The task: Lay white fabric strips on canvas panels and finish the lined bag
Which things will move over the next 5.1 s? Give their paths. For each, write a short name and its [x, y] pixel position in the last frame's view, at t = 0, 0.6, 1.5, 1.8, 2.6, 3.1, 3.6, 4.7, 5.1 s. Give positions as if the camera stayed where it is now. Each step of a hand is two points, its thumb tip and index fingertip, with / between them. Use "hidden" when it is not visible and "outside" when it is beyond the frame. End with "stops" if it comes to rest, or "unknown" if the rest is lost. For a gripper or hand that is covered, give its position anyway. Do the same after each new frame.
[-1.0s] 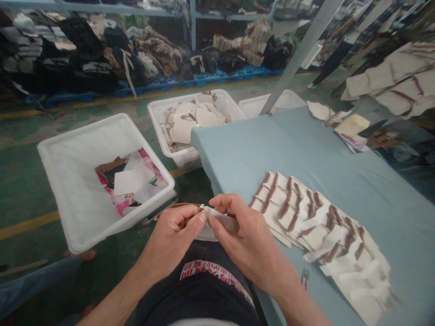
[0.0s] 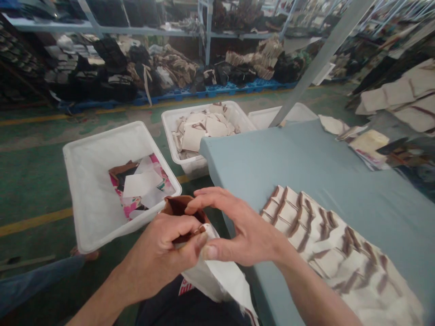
canvas bag with brown lining: [203, 254] [203, 263] [209, 288] [212, 291] [231, 290] [221, 281] [209, 283] outside outside
white fabric strip: [228, 270] [230, 314] outside outside outside [250, 322] outside outside outside
left hand: [203, 235]/[185, 256] [199, 267]/[190, 295] [190, 266]/[197, 270] [192, 278]/[207, 281] [204, 264]/[208, 281] [211, 274]/[209, 271] [235, 277]/[195, 279] outside [204, 310]/outside
right hand: [195, 255]/[191, 215] [211, 258]/[234, 270] [211, 269]/[227, 274] [216, 284]/[226, 279] [238, 277]/[242, 283] [233, 266]/[232, 274] [223, 267]/[230, 281] [193, 282]/[214, 270] unknown

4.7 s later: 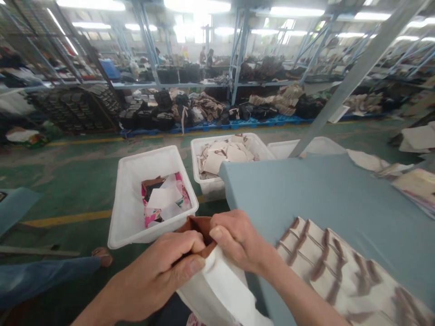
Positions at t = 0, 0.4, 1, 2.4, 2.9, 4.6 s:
canvas bag with brown lining: [207, 276] [209, 278] [214, 282] [247, 314] [221, 299] [241, 292]
white fabric strip: [232, 290] [228, 302] [269, 272] hidden hidden hidden
left hand: [204, 257]/[191, 273] [213, 255]/[186, 267] [187, 247]/[174, 267] [241, 288]/[217, 275] [210, 252]/[208, 270] [223, 232]/[206, 243]
right hand: [209, 230]/[222, 245] [199, 267]/[225, 265] [243, 218]/[262, 234] [231, 279]/[248, 269] [217, 251]/[226, 263] [220, 248]/[233, 241]

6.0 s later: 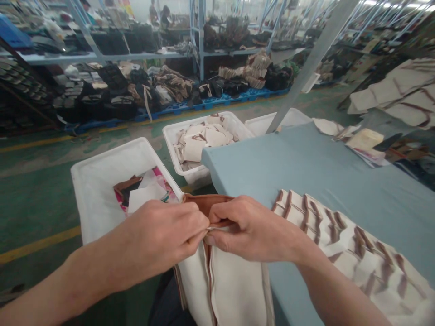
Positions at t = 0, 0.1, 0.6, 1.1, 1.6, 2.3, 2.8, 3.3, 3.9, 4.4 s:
canvas bag with brown lining: [224, 272] [229, 266] [240, 257] [241, 254] [252, 264] [212, 291] [203, 310] [210, 314] outside [207, 323]
left hand: [194, 227]/[193, 242] [198, 229]/[201, 236] [217, 228]/[222, 228] [215, 225]/[221, 230] [205, 242]/[234, 230] [162, 225]/[183, 258] [195, 282]/[202, 276] [199, 268]/[207, 271] [198, 269]/[206, 285] [194, 276]/[201, 282]
right hand: [212, 234]/[228, 237] [217, 233]/[231, 236] [229, 222]/[233, 228] [236, 221]/[245, 233] [237, 219]/[251, 237] [233, 233]/[250, 246] [232, 231]/[243, 241] [231, 226]/[240, 235] [222, 278]/[228, 272] [215, 268]/[218, 279]

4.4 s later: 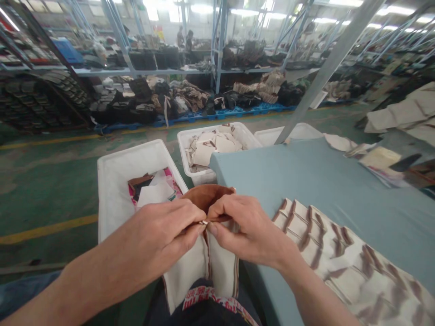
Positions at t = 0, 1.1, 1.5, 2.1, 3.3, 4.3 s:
canvas bag with brown lining: [203, 254] [231, 255] [220, 254] [216, 256] [196, 238] [183, 223]
left hand: [197, 222]/[201, 231] [208, 221]/[223, 220] [201, 215]/[218, 212] [204, 218]/[206, 228] [199, 195]/[194, 210] [178, 194]/[174, 204]
right hand: [212, 223]/[214, 228] [230, 227]/[232, 229] [222, 219]/[226, 221] [225, 223]/[225, 231] [215, 200]/[234, 219] [208, 187]/[214, 201]

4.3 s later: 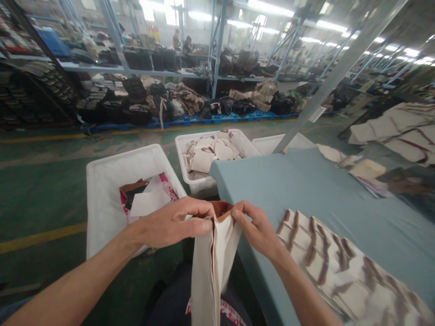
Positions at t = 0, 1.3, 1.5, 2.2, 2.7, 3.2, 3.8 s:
canvas bag with brown lining: [214, 258] [216, 223] [215, 227] [241, 281] [246, 294] [248, 312] outside
left hand: [214, 227]/[206, 237] [226, 227]/[224, 241] [224, 229]/[224, 244] [223, 265]/[215, 278] [236, 265]/[218, 285] [236, 278]/[220, 302] [231, 278]/[224, 298]
right hand: [234, 211]/[236, 224] [227, 232]/[226, 230] [226, 239]/[228, 233] [231, 262]/[234, 263] [243, 254]/[239, 268] [250, 269]/[255, 285] [248, 271]/[254, 281]

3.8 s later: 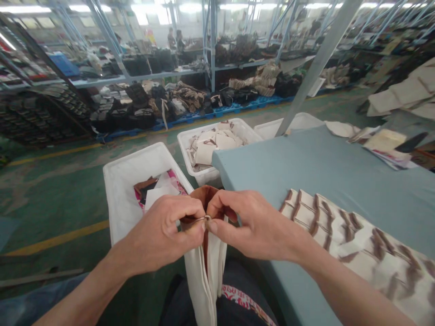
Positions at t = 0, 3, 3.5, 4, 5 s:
canvas bag with brown lining: [205, 254] hidden hidden hidden [291, 162]
white fabric strip: [357, 242] [348, 211] [340, 209] [338, 209] [341, 193]
right hand: [212, 218]/[216, 224] [353, 215]/[358, 217] [335, 210]/[344, 215] [334, 207]/[343, 212] [334, 187]/[333, 192]

